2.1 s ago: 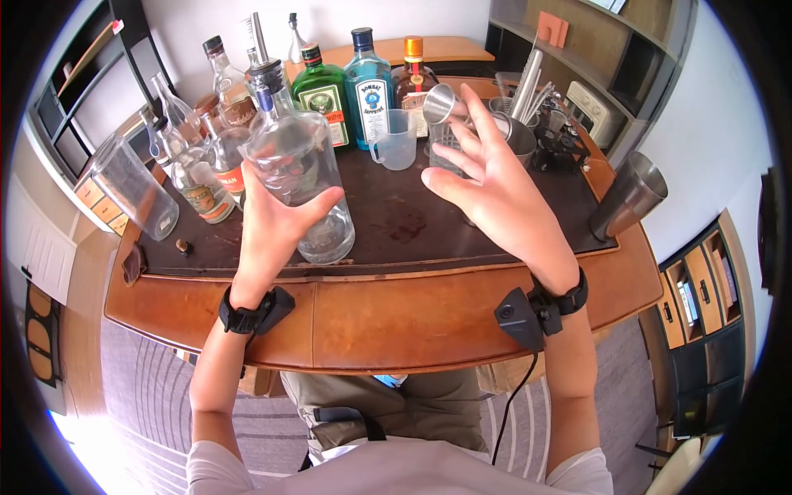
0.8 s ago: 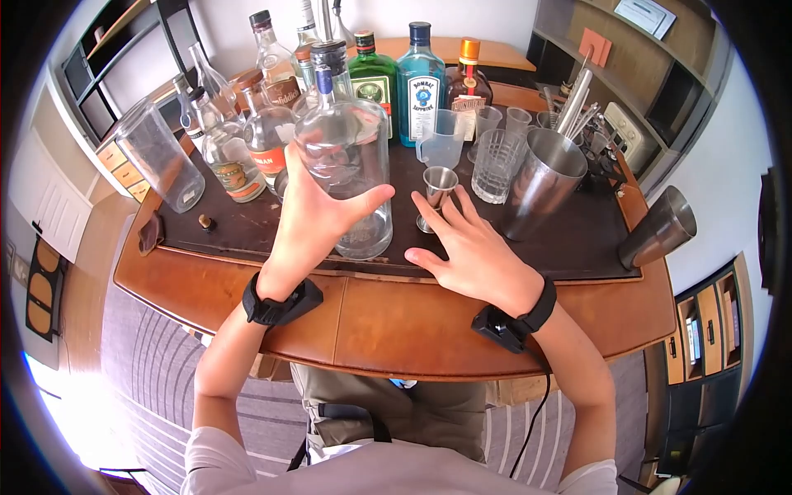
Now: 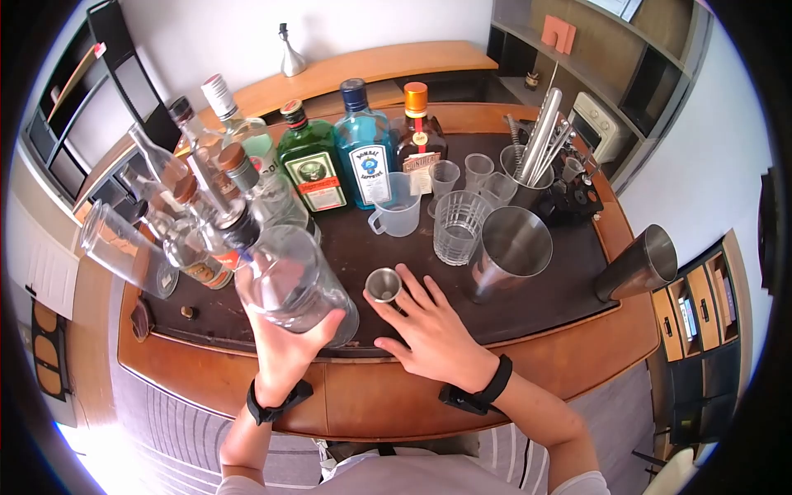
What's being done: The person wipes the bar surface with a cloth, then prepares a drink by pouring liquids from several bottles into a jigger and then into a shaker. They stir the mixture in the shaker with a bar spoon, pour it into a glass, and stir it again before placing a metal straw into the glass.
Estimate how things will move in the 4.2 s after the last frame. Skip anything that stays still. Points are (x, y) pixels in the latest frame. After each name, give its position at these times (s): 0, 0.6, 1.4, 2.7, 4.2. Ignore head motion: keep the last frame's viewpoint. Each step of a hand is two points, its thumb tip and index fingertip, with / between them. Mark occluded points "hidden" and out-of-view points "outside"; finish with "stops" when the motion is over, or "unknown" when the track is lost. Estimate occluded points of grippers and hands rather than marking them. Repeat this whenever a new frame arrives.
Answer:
clear Martell bottle: (297, 282) (291, 294) (292, 281) (270, 303) (256, 339)
steel jigger: (384, 291) (380, 297) (392, 291) (406, 289) (407, 283)
metal pour spout with black stopper: (231, 217) (198, 252) (248, 206) (238, 209) (362, 298)
left hand: (343, 319)/(258, 256) (335, 325)/(254, 267) (343, 318)/(262, 258) (321, 335)/(227, 269) (265, 370)/(262, 297)
right hand: (382, 343)/(373, 295) (390, 345)/(381, 307) (391, 343)/(370, 297) (396, 299)/(405, 292) (398, 333)/(398, 287)

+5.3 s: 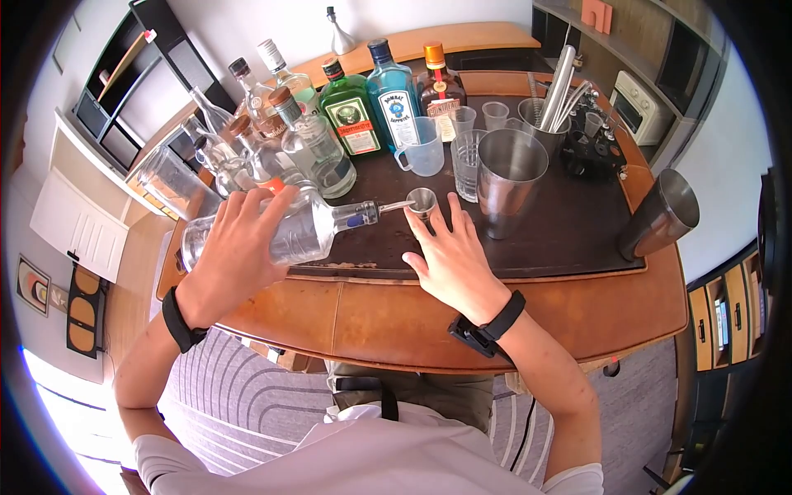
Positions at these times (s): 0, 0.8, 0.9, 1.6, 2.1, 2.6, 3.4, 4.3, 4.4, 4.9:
clear Martell bottle: (275, 231) (269, 232) (269, 232) (280, 238) (301, 244) (278, 262) (308, 263) (302, 265) stops
steel jigger: (421, 205) (420, 205) (421, 205) (421, 206) (423, 206) (420, 205) (464, 149) (487, 119) (487, 119) (400, 165)
metal pour spout with black stopper: (377, 210) (373, 209) (374, 209) (378, 212) (380, 197) (255, 169) (256, 188) (262, 197) (264, 196) (276, 201)
left hand: (273, 262)/(291, 187) (268, 262)/(287, 184) (267, 262)/(286, 187) (283, 275)/(291, 197) (306, 286)/(291, 203) (311, 299)/(258, 221) (342, 310)/(282, 226) (338, 310)/(282, 232) stops

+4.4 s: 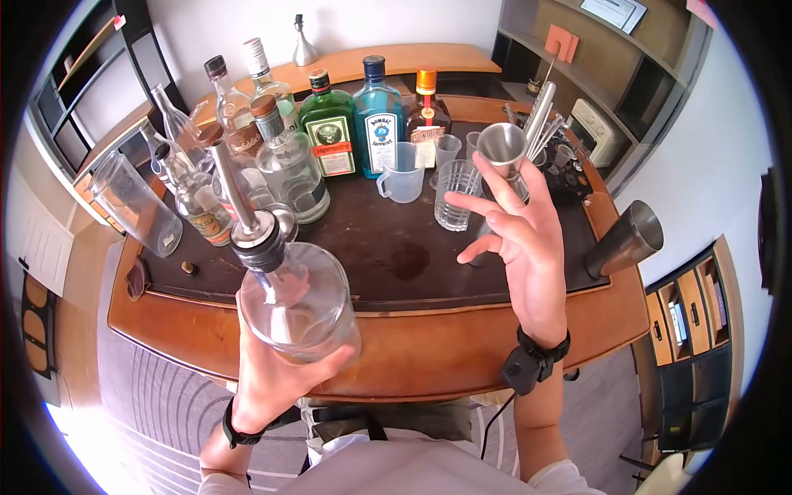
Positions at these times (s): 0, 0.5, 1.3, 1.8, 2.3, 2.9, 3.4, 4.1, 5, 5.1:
clear Martell bottle: (299, 307) (299, 307) (304, 315) (287, 287) (289, 287) (302, 291) stops
steel jigger: (505, 161) (401, 197) (396, 231) stops
metal pour spout with black stopper: (252, 226) (265, 233) (296, 243) (286, 187) (243, 192) (245, 190) (256, 174) (255, 170) (248, 166) (246, 168)
left hand: (348, 355)/(273, 268) (348, 358)/(270, 272) (343, 364)/(257, 275) (352, 319)/(262, 237) (233, 229)/(216, 151) (246, 192)/(262, 169) (250, 169)/(258, 154) (250, 168)/(257, 142) (244, 164)/(248, 132) (245, 167)/(245, 135)
right hand: (494, 214)/(504, 144) (401, 235)/(388, 182) (386, 295)/(410, 255) (232, 261)/(249, 225) (239, 253)/(243, 201) (239, 263)/(276, 220) (251, 251)/(265, 203) (251, 252)/(278, 226) (250, 251)/(266, 197) (253, 253)/(267, 201)

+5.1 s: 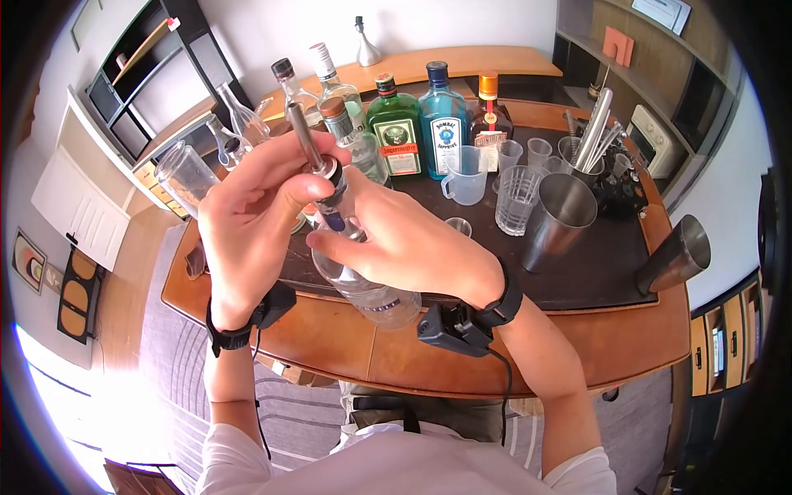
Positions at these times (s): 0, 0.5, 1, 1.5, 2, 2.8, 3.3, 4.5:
clear Martell bottle: (368, 278) (367, 278) (368, 272) (364, 261) stops
metal pour spout with black stopper: (322, 166) (322, 160) (300, 132) (305, 152) (313, 157) (315, 141) (331, 176) (341, 171)
left hand: (322, 165)/(320, 137) (312, 162)/(329, 128) (301, 147)/(304, 111) (294, 149)/(310, 122) (292, 133)/(326, 132) (286, 100)/(286, 97) (303, 146)/(315, 131) (297, 104)/(348, 115)
right hand: (321, 242)/(338, 196) (316, 241)/(316, 194) (316, 240)/(342, 205) (317, 254)/(341, 165) (309, 203)/(326, 157) (321, 191)/(343, 134) (332, 232)/(358, 165) (346, 207)/(349, 170)

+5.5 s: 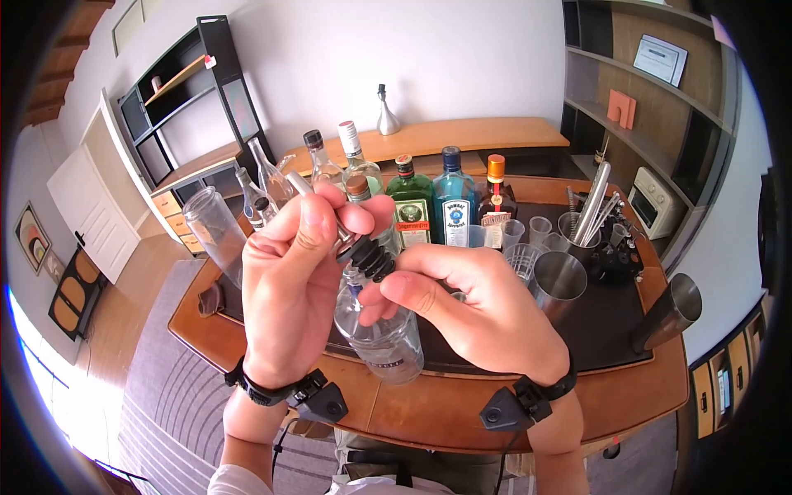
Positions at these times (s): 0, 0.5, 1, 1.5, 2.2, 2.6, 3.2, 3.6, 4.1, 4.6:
clear Martell bottle: (381, 329) (381, 329) (381, 329) (381, 329) (381, 329) (381, 329) (381, 329) (369, 330) (197, 200) (232, 102)
metal pour spout with black stopper: (355, 249) (361, 247) (361, 252) (411, 252) (466, 232) (471, 231) (489, 231) (486, 232) (516, 214) (511, 213)
dark-topped cork bottle cap: hidden hidden hidden (260, 313) (263, 307) (282, 264) (355, 257) (337, 271) hidden hidden
left hand: (306, 208)/(343, 206) (315, 215)/(360, 222) (327, 229)/(362, 216) (206, 246)/(251, 182) (268, 310)/(266, 300) (275, 268)/(273, 249) (390, 296)/(354, 242) (368, 293)/(333, 255) (154, 73)/(140, 54) (229, 23)/(207, 14)
right hand: (385, 284)/(379, 301) (384, 273)/(389, 297) (372, 294)/(391, 288) (401, 293)/(405, 230) (456, 254)/(453, 217) (461, 252)/(459, 219) (476, 252)/(476, 218) (481, 253)/(478, 222) (509, 231)/(510, 199) (502, 234)/(507, 198)

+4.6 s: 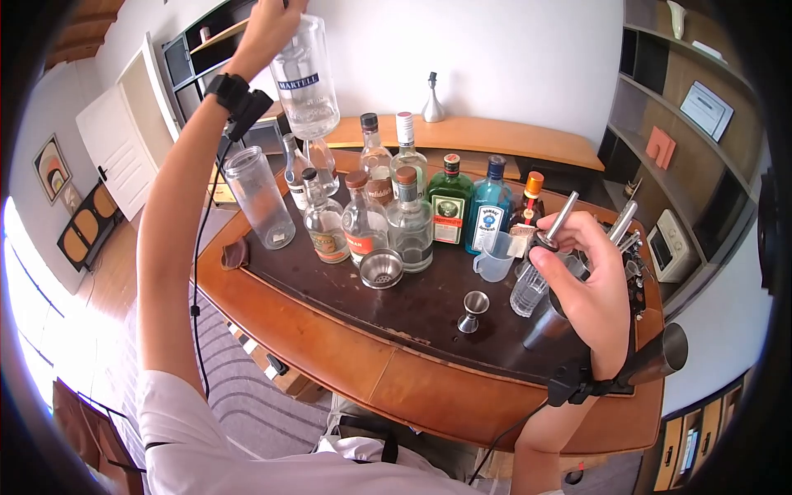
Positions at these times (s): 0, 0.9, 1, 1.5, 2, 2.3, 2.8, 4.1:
clear Martell bottle: (304, 77) (335, 152) (336, 156) (340, 170) stops
metal pour spout with black stopper: (546, 240) (537, 244) (538, 246) (559, 244) (556, 251) (570, 250) (596, 258) (622, 242)
dark-topped cork bottle cap: hidden (328, 95) (328, 101) (333, 126) (336, 132) (341, 137) stops
amber Cointreau bottle with orange cap: (526, 217) (526, 217) (526, 217) (526, 217) (526, 217) (526, 217) (526, 217) (496, 111)
left hand: outside (341, 106)/(324, 87) (341, 115)/(325, 94) (345, 145)/(334, 137) (345, 152)/(338, 138) (332, 124)/(320, 107) (529, 184)/(525, 159) outside
right hand: (535, 256)/(545, 227) (528, 261)/(536, 232) (529, 265)/(537, 235) (549, 261)/(556, 233) (549, 265)/(560, 243) (562, 263)/(576, 243) (579, 268)/(600, 250) (610, 246)/(627, 239)

